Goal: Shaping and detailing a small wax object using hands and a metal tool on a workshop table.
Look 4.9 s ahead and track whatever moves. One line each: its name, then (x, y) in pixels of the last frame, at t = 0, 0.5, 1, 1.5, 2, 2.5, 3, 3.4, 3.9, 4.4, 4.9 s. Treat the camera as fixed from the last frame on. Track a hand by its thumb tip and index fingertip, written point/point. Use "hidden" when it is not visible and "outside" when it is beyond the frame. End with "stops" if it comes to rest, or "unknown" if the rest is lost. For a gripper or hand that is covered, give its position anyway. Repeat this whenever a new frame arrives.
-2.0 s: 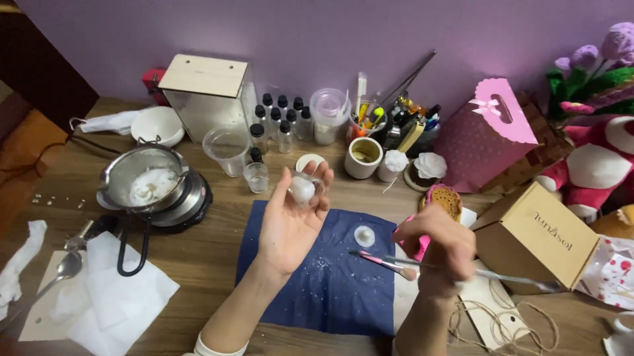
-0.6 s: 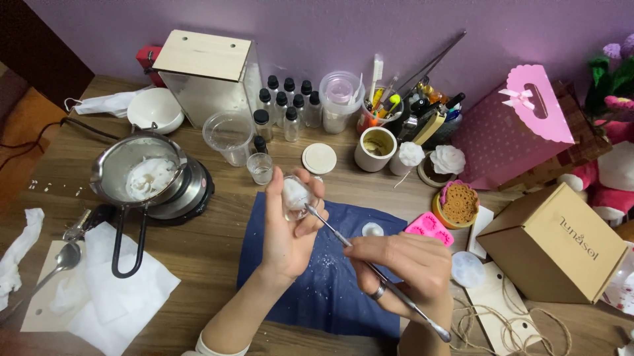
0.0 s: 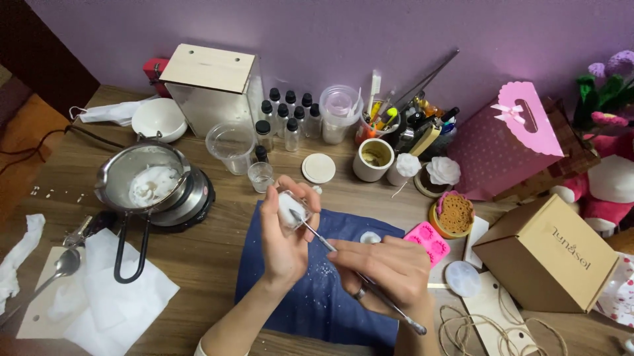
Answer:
small clear glass with white wax: (292, 211) (289, 213) (288, 220) (290, 224) (291, 227) (289, 226) (290, 225) (289, 229) (287, 231) (292, 225) (302, 226)
metal sculpting spatula: (358, 273) (359, 279) (342, 287) (334, 288) (327, 289) (328, 289) (322, 288) (319, 290) (317, 291) (318, 287) (341, 278)
left hand: (271, 189)/(300, 202) (263, 186)/(299, 200) (257, 194)/(291, 205) (254, 210)/(288, 206) (258, 220)/(293, 205) (257, 225)/(290, 196) (257, 230)/(295, 200) (255, 233)/(294, 202) (253, 237)/(291, 203) (254, 230)/(305, 216) (271, 230)/(316, 206)
right hand: (341, 264)/(329, 258) (340, 271)/(329, 262) (327, 279)/(311, 270) (321, 280)/(306, 267) (321, 287)/(302, 273) (326, 287)/(305, 277) (311, 288)/(296, 272) (310, 288)/(293, 273) (309, 295)/(293, 280) (314, 294)/(297, 279) (335, 283)/(324, 272)

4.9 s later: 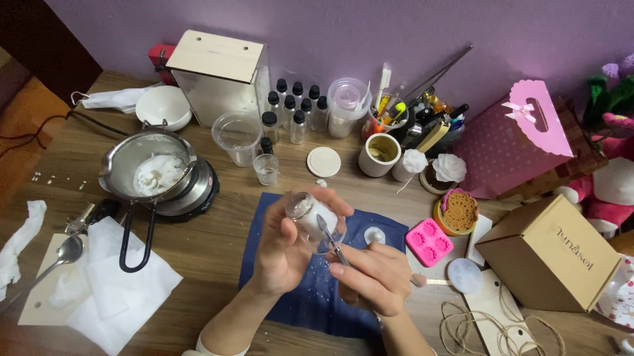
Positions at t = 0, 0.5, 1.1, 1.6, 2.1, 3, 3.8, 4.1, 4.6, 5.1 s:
small clear glass with white wax: (316, 221) (321, 223) (321, 228) (315, 227) (319, 232) (320, 234) (314, 222) (290, 213) (300, 202) (320, 220)
metal sculpting spatula: (352, 274) (355, 274) (356, 281) (350, 288) (342, 287) (340, 289) (343, 288) (332, 290) (336, 284) (348, 288)
left hand: (285, 224)/(329, 201) (297, 226)/(338, 194) (294, 232)/(333, 197) (286, 231)/(325, 198) (291, 236)/(328, 202) (286, 236)/(325, 205) (279, 221)/(320, 196) (248, 202)/(297, 180) (262, 189)/(313, 178) (294, 219)/(334, 173)
right hand: (346, 279)/(334, 267) (351, 284)/(337, 268) (354, 289)/(337, 274) (345, 294)/(328, 277) (340, 296)/(321, 279) (337, 306)/(323, 283) (336, 290)/(322, 276) (326, 298)/(311, 281) (328, 276)/(315, 255) (340, 280)/(325, 262)

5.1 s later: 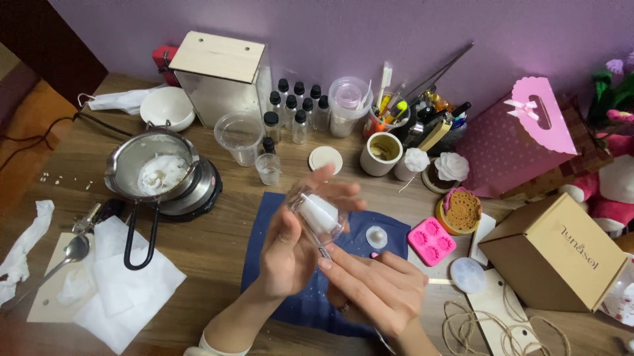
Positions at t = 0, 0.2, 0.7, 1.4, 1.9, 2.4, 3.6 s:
small clear glass with white wax: (317, 215) (316, 209) (336, 216) (278, 224) (276, 214) (297, 203) (315, 180)
metal sculpting spatula: (345, 282) (346, 273) (366, 278) (317, 292) (316, 285) (323, 270) (425, 229)
left hand: (290, 213)/(331, 169) (290, 214)/(323, 183) (312, 216)/(337, 173) (245, 263)/(309, 218) (241, 223)/(313, 184) (285, 226)/(319, 190) (301, 156)/(322, 148)
right hand: (336, 274)/(322, 257) (336, 269)/(323, 249) (367, 282)/(350, 257) (309, 308)/(293, 278) (307, 286)/(288, 265) (319, 257)/(296, 249) (407, 219)/(378, 201)

